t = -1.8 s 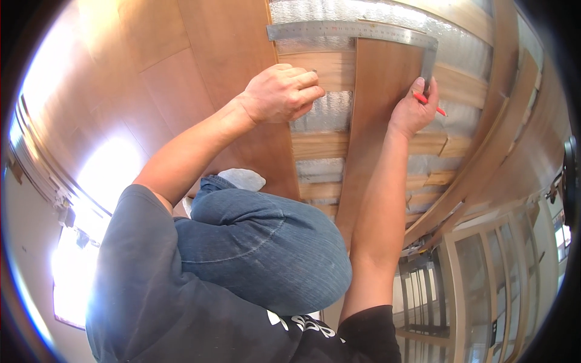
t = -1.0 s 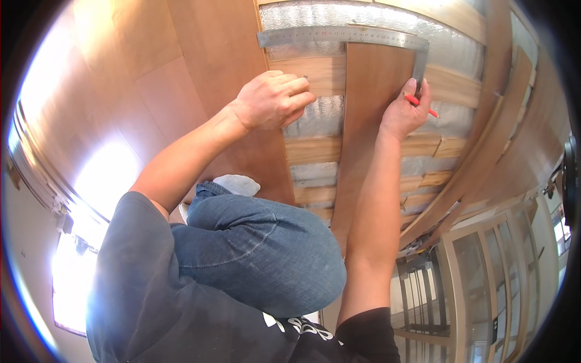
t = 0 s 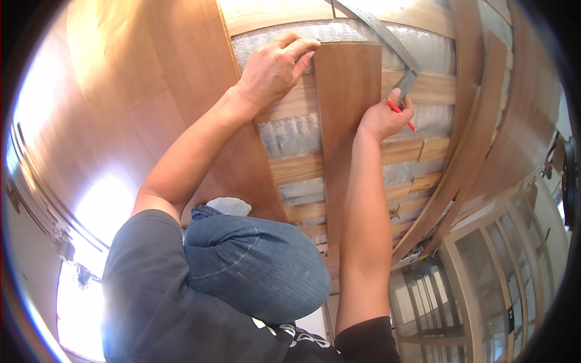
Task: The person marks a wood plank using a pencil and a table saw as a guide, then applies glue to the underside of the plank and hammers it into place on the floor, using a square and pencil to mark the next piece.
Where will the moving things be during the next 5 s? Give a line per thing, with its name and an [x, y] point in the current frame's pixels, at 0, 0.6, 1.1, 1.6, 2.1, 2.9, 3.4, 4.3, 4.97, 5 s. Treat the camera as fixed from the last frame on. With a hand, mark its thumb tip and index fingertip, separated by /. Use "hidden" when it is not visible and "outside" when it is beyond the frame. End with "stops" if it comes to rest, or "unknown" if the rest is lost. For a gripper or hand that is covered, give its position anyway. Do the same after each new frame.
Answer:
metal try square: [383, 33] [385, 33] [385, 33] [368, 31] [337, 54] [341, 51] [337, 53] [342, 57] [413, 97] [419, 116]
red pencil: [401, 115] [399, 110] [398, 110] [399, 115] [395, 110] [396, 111] [396, 111] [396, 113] [403, 159] [403, 175]
left hand: [309, 55]/[314, 45] [308, 54]/[310, 44] [306, 52]/[304, 46] [270, 110]/[276, 107] [268, 117]/[275, 114] [273, 115]/[278, 110] [271, 116]/[278, 110] [270, 120]/[278, 112] [260, 96]/[267, 95] [265, 97]/[273, 95]
right hand: [398, 91]/[401, 97] [393, 86]/[399, 93] [390, 84]/[400, 93] [393, 89]/[399, 92] [381, 88]/[390, 86] [384, 88]/[393, 87] [384, 90]/[394, 87] [384, 91]/[393, 89] [405, 140]/[410, 147] [403, 159]/[410, 165]

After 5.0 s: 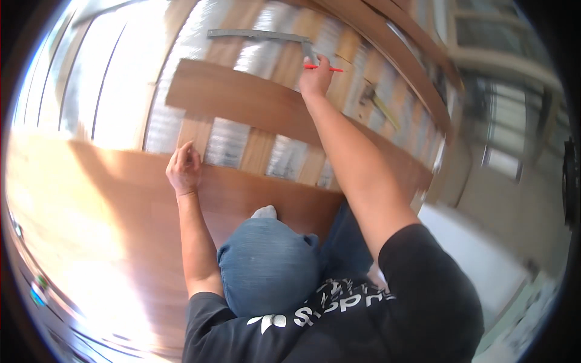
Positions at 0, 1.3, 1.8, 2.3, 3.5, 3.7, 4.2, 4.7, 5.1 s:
metal try square: [274, 35] hidden hidden [305, 37] stops
red pencil: [323, 68] [342, 256] [352, 246] [362, 235] hidden hidden hidden hidden hidden
blue utility knife: hidden [341, 276] [341, 276] [341, 276] [405, 173] [338, 155] [153, 136] [170, 116] [174, 116]
brown wood floor plank: [289, 115] [289, 115] [289, 115] [289, 115] [289, 115] [289, 115] [289, 115] [280, 101] [283, 106]
left hand: [195, 149]/[195, 144] [479, 273]/[482, 268] [491, 273]/[494, 268] [488, 300]/[492, 299] [242, 207]/[237, 188] [284, 173]/[274, 150] [165, 128]/[164, 127] [175, 119]/[170, 119] [175, 120]/[171, 118]
right hand: [306, 62]/[317, 58] [333, 259]/[338, 255] [345, 261]/[347, 258] [353, 243]/[361, 236] [398, 164]/[402, 156] [333, 148]/[340, 134] [251, 120]/[252, 99] [244, 91]/[247, 70] [243, 92]/[245, 71]

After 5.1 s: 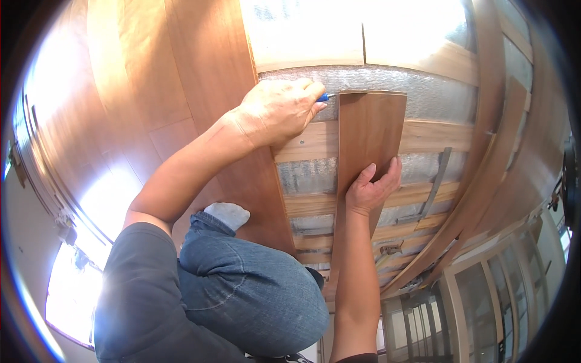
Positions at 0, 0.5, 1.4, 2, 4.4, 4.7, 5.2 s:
blue utility knife: [323, 97] [323, 97] [324, 97] [316, 93] [324, 97] [324, 96] [231, 84]
brown wood floor plank: [360, 186] hidden hidden [361, 190] hidden [359, 190] [355, 202]
left hand: [321, 107]/[318, 92] [317, 105]/[315, 91] [317, 104]/[313, 92] [314, 100]/[309, 87] [318, 105]/[314, 92] [320, 105]/[319, 91] [246, 112]/[254, 95]

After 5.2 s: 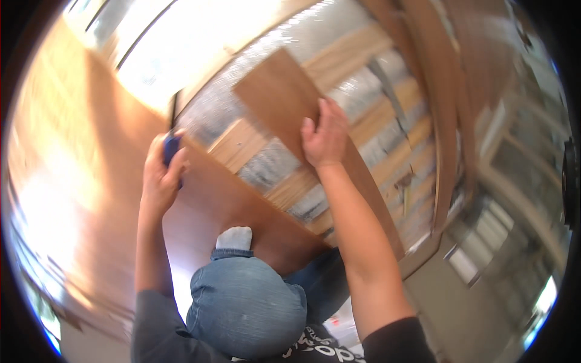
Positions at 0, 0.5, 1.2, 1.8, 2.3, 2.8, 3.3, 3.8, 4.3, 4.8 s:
metal try square: [392, 95] [392, 95] [392, 95] [392, 95] [392, 95] [392, 95] [385, 85] [471, 228] [400, 272] [400, 263]
red pencil: hidden hidden [301, 274] [305, 281] [350, 287] [370, 274] [360, 280] [349, 286] [338, 291] [342, 297]
blue utility knife: [172, 141] [125, 150] [215, 184] [359, 227] [375, 240] [371, 263] [296, 289] [308, 298] [314, 297] [314, 297]
brown wood floor plank: [350, 163] [359, 187] stops
left hand: [184, 152]/[184, 137] [135, 165]/[127, 158] [287, 233]/[281, 217] [361, 279]/[357, 270] [380, 267]/[377, 257] [400, 208]/[397, 198] [356, 85]/[355, 73] [474, 204]/[471, 188] [405, 251]/[410, 241] [401, 242]/[405, 237]
right hand: [307, 120]/[322, 98] [337, 191]/[351, 180] [308, 272]/[308, 273] [317, 277]/[313, 278] [359, 284]/[355, 282] [373, 269]/[377, 267] [302, 295]/[302, 297] [336, 307]/[337, 304] [341, 293]/[341, 290] [344, 291]/[345, 290]

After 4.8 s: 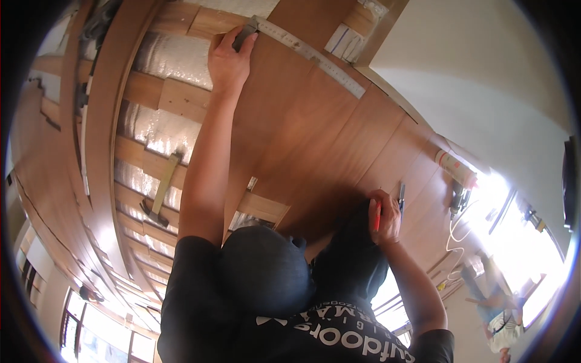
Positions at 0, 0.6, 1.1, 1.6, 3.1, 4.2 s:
red pencil: [377, 215] [374, 212] [375, 207] [375, 205] [375, 203] [368, 72]
left hand: [255, 36]/[241, 30] [252, 50]/[255, 39] [252, 52]/[257, 40] stops
right hand: [373, 201]/[373, 195] [372, 197]/[372, 191] [373, 193]/[373, 186] [374, 192]/[375, 184] [373, 190]/[374, 183] [346, 66]/[347, 66]

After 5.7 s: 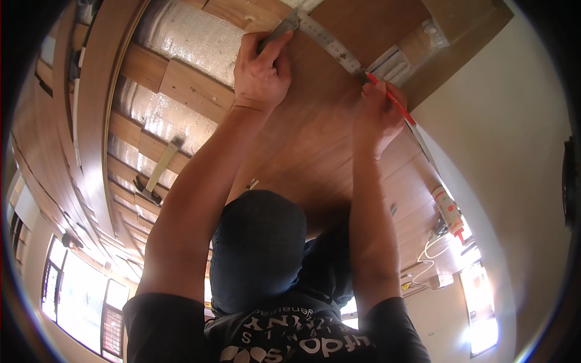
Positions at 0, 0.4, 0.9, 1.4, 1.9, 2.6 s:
metal try square: [330, 44] [328, 40] [319, 32] [329, 51] [346, 64] [350, 183]
red pencil: [390, 98] [398, 94] [385, 58] [454, 53] [343, 253] [268, 235]
left hand: [279, 48]/[291, 35] [281, 46]/[293, 33] [285, 51]/[296, 34] [291, 47]/[299, 33] [287, 35]/[286, 18] [241, 209]/[249, 201]
right hand: [379, 80]/[380, 81] [383, 83]/[386, 83] [370, 61]/[376, 71] [411, 50]/[408, 66] [338, 259]/[343, 256] [271, 244]/[277, 235]

